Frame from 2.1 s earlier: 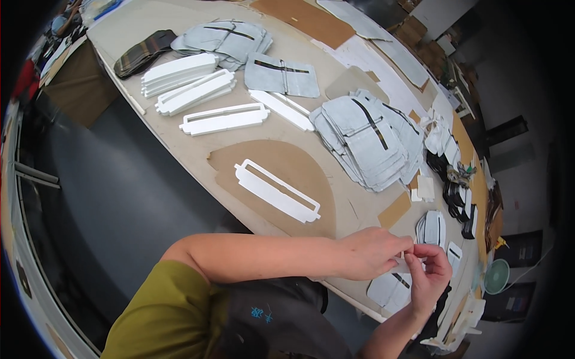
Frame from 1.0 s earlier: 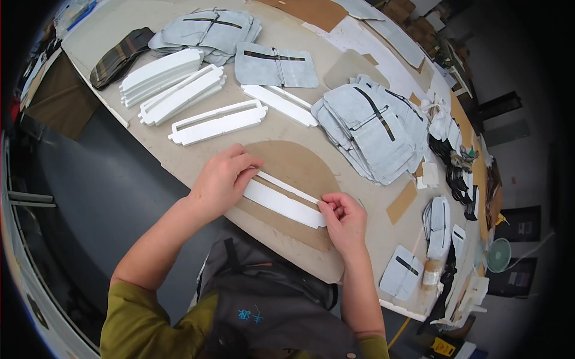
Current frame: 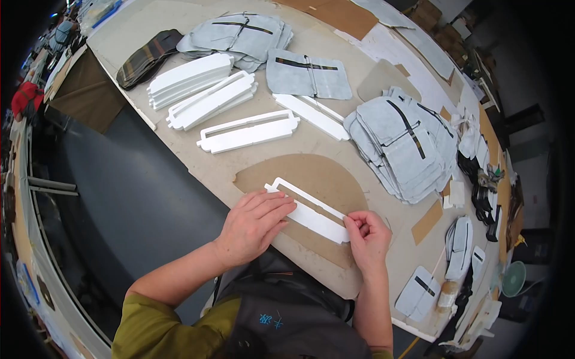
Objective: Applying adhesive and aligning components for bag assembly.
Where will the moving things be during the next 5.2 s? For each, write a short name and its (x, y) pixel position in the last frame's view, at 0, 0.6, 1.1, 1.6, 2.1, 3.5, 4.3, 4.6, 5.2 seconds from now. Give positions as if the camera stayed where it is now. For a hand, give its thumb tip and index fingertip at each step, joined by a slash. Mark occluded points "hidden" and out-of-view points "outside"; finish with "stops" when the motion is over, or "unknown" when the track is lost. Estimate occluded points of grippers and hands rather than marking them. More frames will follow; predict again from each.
glue squeeze bottle: (447, 294) (447, 294) (445, 294) (449, 290) (426, 157) (296, 116) (340, 146) (334, 134) (374, 166)
left hand: (285, 222)/(296, 207) (285, 211)/(289, 195) (283, 206)/(286, 190) (287, 210)/(288, 202) (288, 215)/(292, 209) (286, 221)/(294, 211) (279, 220)/(287, 211) (280, 221)/(288, 211) (276, 218)/(284, 208)
right hand: (348, 220)/(351, 218) (344, 233)/(347, 222) (449, 286)/(465, 279) (445, 295)/(458, 282) (437, 168)/(420, 132) (293, 133)/(303, 110) (326, 162)/(331, 137) (321, 148)/(329, 124) (363, 184)/(365, 153)

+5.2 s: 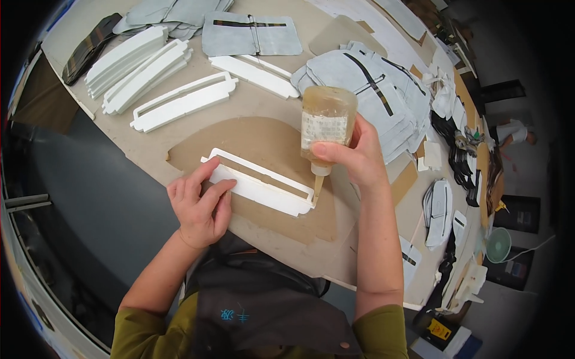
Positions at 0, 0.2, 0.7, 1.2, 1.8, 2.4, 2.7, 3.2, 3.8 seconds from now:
glue squeeze bottle: (326, 126) (401, 118) (288, 109) (273, 101) (282, 85) (326, 104) (359, 125) (376, 157) (425, 164)
left hand: (224, 196)/(230, 184) (228, 198)/(233, 185) (238, 198)/(243, 186) (239, 199)/(243, 187) (236, 200)/(242, 187) (230, 199)/(236, 186) (225, 198)/(232, 184) (228, 197)/(231, 184) (233, 187)/(231, 156)
right hand: (317, 149)/(320, 112) (418, 140)/(380, 103) (253, 142)/(286, 75) (240, 128)/(264, 86) (251, 112)/(269, 81) (297, 129)/(312, 97) (333, 144)/(344, 115) (366, 162)/(372, 144) (444, 164)/(414, 142)

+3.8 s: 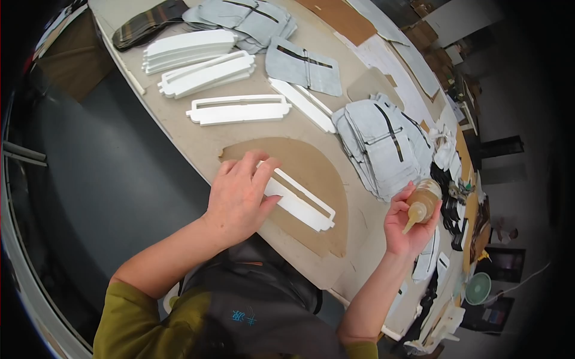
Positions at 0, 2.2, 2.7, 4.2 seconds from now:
white slotted reinforcement strip: (298, 200) (290, 198) (288, 200) (280, 187)
glue squeeze bottle: (423, 201) (345, 157) (456, 244) (419, 303)
left hand: (268, 194)/(277, 167) (247, 179)/(251, 168) (237, 177)/(243, 166) (304, 219)/(304, 219)
right hand: (439, 202)/(417, 183) (324, 174)/(339, 146) (465, 248)/(449, 217) (315, 252)/(320, 237)

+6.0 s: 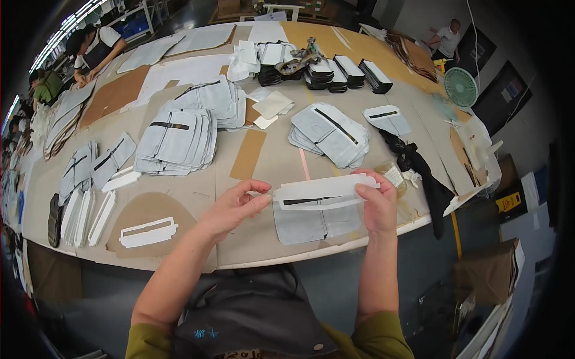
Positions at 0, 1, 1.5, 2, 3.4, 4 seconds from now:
white slotted reinforcement strip: (323, 191) (330, 193) (310, 199) (310, 200) (311, 201) (325, 194)
left hand: (269, 198)/(270, 189) (285, 196)/(282, 196) (269, 200)/(265, 203) (271, 204)/(265, 206) (273, 205)/(268, 201) (315, 205)/(325, 197)
right hand: (356, 187)/(356, 180) (360, 188)/(356, 179) (337, 193)/(342, 192) stops

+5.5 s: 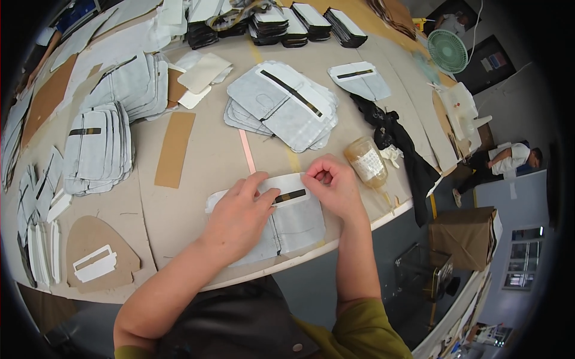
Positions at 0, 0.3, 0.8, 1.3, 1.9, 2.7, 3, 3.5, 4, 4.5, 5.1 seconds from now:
white slotted reinforcement strip: (277, 187) (275, 187) (275, 188) (263, 197) (262, 198) (259, 198) (275, 189) (279, 188) (280, 186) (277, 186) (260, 195)
left hand: (270, 214)/(275, 196) (273, 212)/(276, 194) (274, 213)/(277, 194) (210, 226)/(201, 191) (217, 229)/(210, 195) (205, 227)/(200, 203) (258, 214)/(267, 193) (275, 210)/(283, 191) (275, 210)/(282, 191) (276, 210)/(279, 191) (252, 230)/(257, 213)
right hand: (304, 179)/(309, 179) (302, 182)/(309, 180) (304, 184)/(308, 175) (311, 186)/(313, 170) (311, 186)/(312, 168) (308, 187)/(308, 168) (306, 187)/(306, 167) (305, 188)/(304, 168) (313, 198)/(314, 180) (310, 195)/(313, 179) (293, 206)/(293, 187)

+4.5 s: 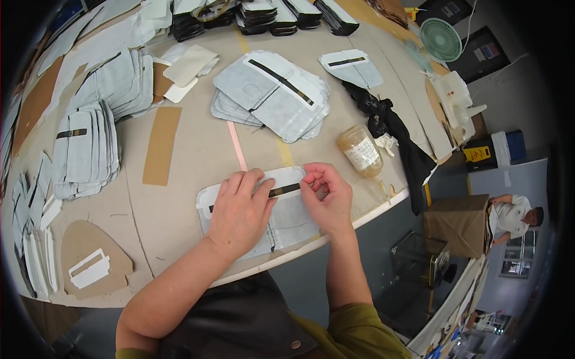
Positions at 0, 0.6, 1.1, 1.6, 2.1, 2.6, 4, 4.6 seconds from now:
white slotted reinforcement strip: (270, 179) (252, 188) (253, 190) (252, 191) (252, 190) (252, 188) (258, 192) (286, 86)
gray fabric panel with dark slit: (270, 215) (261, 217) (260, 218) (258, 217) (259, 217) (259, 218) (266, 214) (278, 106)
left hand: (270, 203)/(272, 183) (245, 225)/(250, 208) (246, 234)/(251, 215) (208, 237)/(216, 219) (207, 237)/(216, 219) (210, 227)/(213, 213) (217, 220)/(218, 203) (150, 182)/(144, 166)
right hand: (304, 186)/(306, 170) (287, 199)/(286, 180) (269, 201)/(270, 187) (265, 202)/(272, 186) (271, 200)/(273, 185) (237, 209)/(232, 204) (301, 173)/(306, 159) (325, 93)/(334, 76)

